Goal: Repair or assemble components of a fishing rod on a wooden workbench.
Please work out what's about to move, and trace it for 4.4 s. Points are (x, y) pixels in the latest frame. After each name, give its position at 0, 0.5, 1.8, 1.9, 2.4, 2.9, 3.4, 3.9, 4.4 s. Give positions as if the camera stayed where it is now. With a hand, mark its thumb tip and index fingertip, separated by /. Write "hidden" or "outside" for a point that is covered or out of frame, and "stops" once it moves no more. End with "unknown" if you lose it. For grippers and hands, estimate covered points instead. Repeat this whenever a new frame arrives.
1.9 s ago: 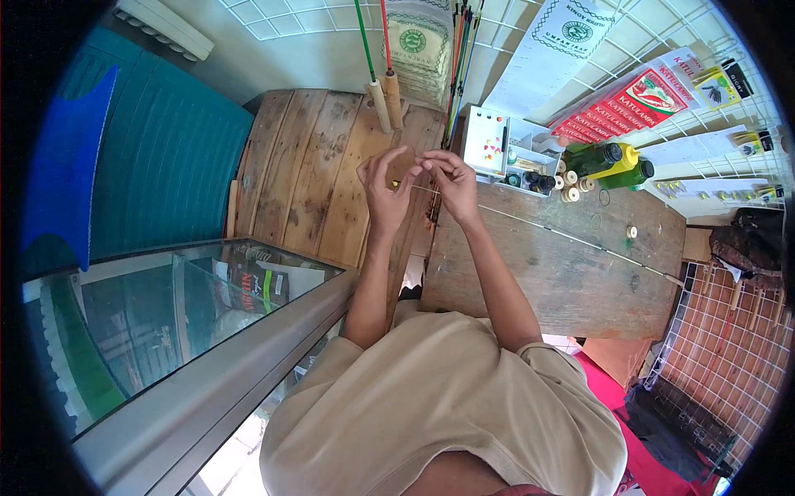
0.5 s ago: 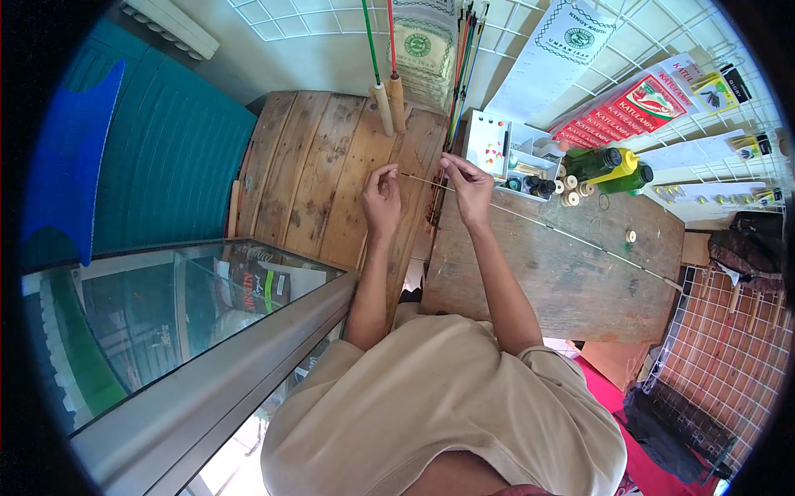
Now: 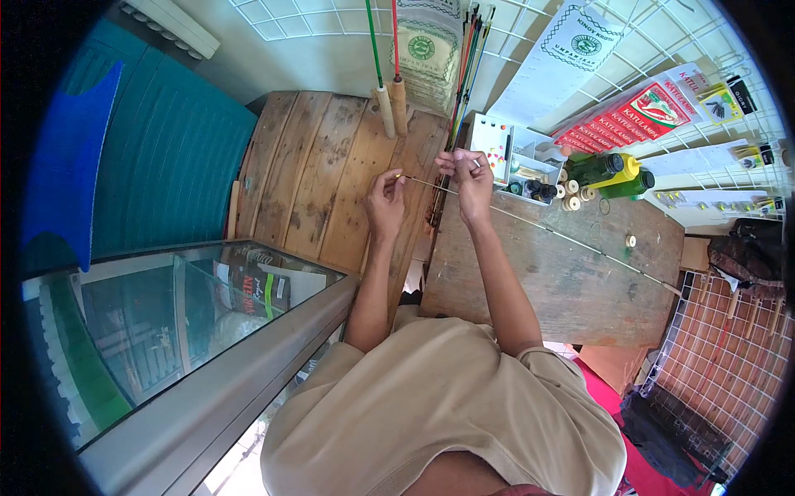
right hand: (458, 152)/(456, 154) (444, 151)/(444, 151) (481, 153)/(480, 148) (486, 152)/(484, 145) (446, 170)/(442, 160) (467, 159)/(465, 155) (465, 163)/(465, 160) (424, 183)/(424, 176) (420, 186)/(422, 179)

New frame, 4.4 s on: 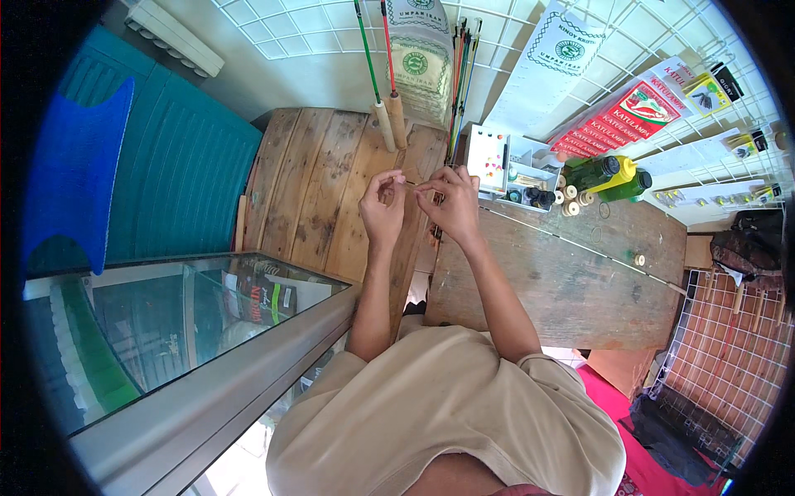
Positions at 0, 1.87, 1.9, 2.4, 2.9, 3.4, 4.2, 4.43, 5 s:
right hand: (419, 198)/(421, 191) (408, 190)/(415, 189) (408, 190)/(414, 189) (409, 191)/(413, 187) (414, 193)/(414, 186) (419, 184)/(419, 178) (456, 160)/(455, 165) (477, 153)/(474, 156) (509, 152)/(505, 152)

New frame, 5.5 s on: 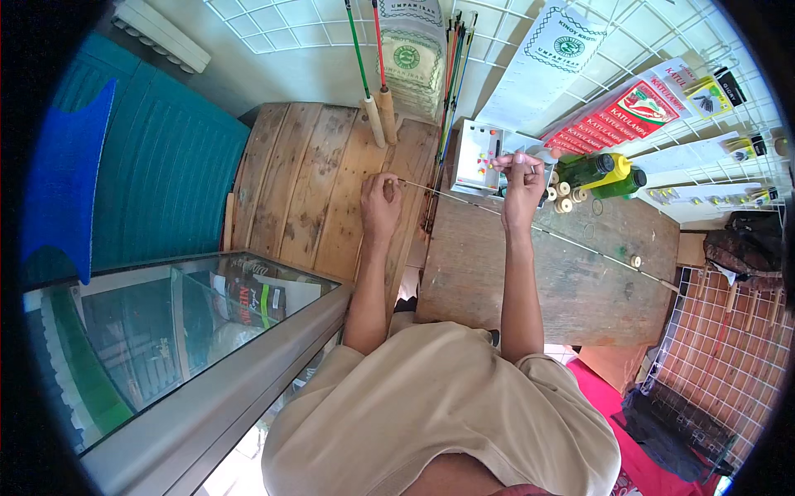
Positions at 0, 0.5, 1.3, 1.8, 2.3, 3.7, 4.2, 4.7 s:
left hand: (396, 185)/(392, 179) (394, 185)/(391, 178) (396, 184)/(391, 177) (399, 185)/(393, 177) (393, 184)/(392, 176) (405, 185)/(405, 164) (384, 184)/(389, 173) (406, 186)/(408, 177)
right hand: (518, 156)/(515, 157) (471, 170)/(472, 159) (411, 181)/(409, 175) (414, 179)/(413, 174) (421, 180)/(422, 176) (419, 182)/(416, 180) (425, 184)/(422, 179) (426, 185)/(424, 180)

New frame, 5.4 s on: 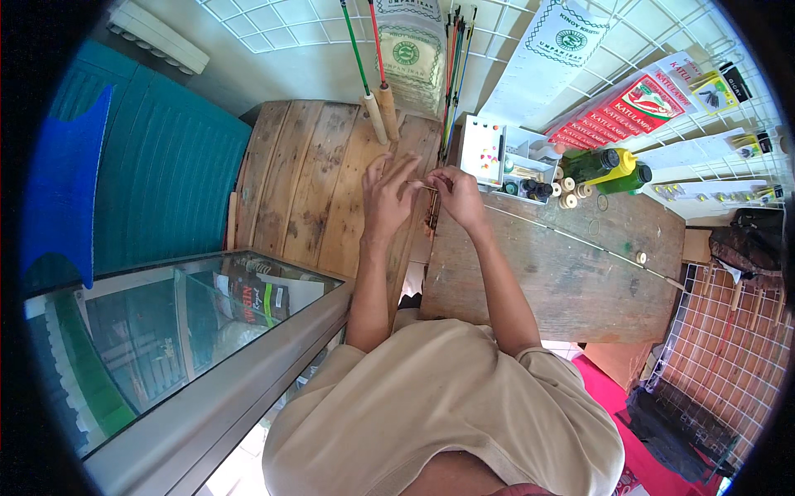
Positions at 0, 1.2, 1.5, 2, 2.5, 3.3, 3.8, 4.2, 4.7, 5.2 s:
left hand: (414, 181)/(412, 158) (421, 188)/(424, 178) (415, 182)/(417, 173) (402, 181)/(405, 175) (379, 185)/(386, 178) (382, 186)/(390, 180) (388, 188)/(397, 177) (390, 188)/(399, 177) (393, 187)/(400, 180) (399, 186)/(402, 180)
right hand: (435, 180)/(433, 176) (439, 186)/(437, 181) (440, 185)/(440, 180) (425, 182)/(425, 175) (414, 188)/(413, 180) (415, 187)/(414, 182) (418, 187)/(415, 182) (419, 188)/(416, 183) stops

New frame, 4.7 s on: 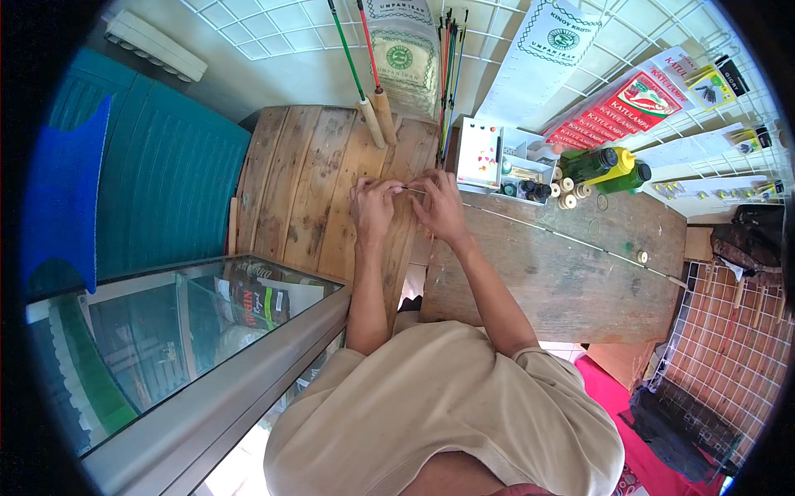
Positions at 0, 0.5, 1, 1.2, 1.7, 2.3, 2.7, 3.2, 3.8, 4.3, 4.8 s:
thin fishing rod: (547, 228) (548, 229) (548, 229) (547, 229) (548, 231) (552, 232) (551, 229) (561, 234) (568, 236) (560, 233) (553, 231)
left hand: (392, 191)/(399, 184) (397, 189)/(401, 183) (398, 189)/(400, 184) (400, 189)/(401, 184) (402, 189)/(402, 185) (409, 189)/(407, 181) (467, 203)/(468, 188) (494, 215)/(498, 208) (509, 219)/(511, 212) (468, 204)/(469, 199) (460, 206)/(461, 200)
right hand: (415, 199)/(417, 184) (417, 194)/(420, 186) (415, 196)/(418, 186) (415, 195)/(417, 188) (445, 193)/(448, 187) (485, 200)/(489, 196) (495, 211)/(500, 207) (503, 216)/(507, 212) (518, 222)/(522, 217) (493, 214)/(495, 206) (476, 212)/(479, 201)

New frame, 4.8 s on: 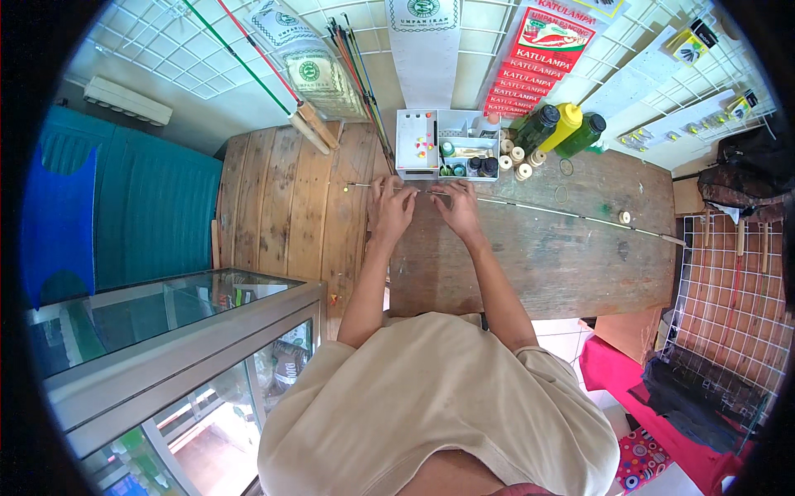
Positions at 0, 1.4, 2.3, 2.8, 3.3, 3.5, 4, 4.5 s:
right hand: (434, 200)/(435, 188) (436, 199)/(433, 191) (459, 192)/(459, 190) (455, 194)/(455, 192) (447, 198)/(444, 191) (446, 199)/(442, 192) (430, 191)/(427, 184) (447, 179)/(446, 177)

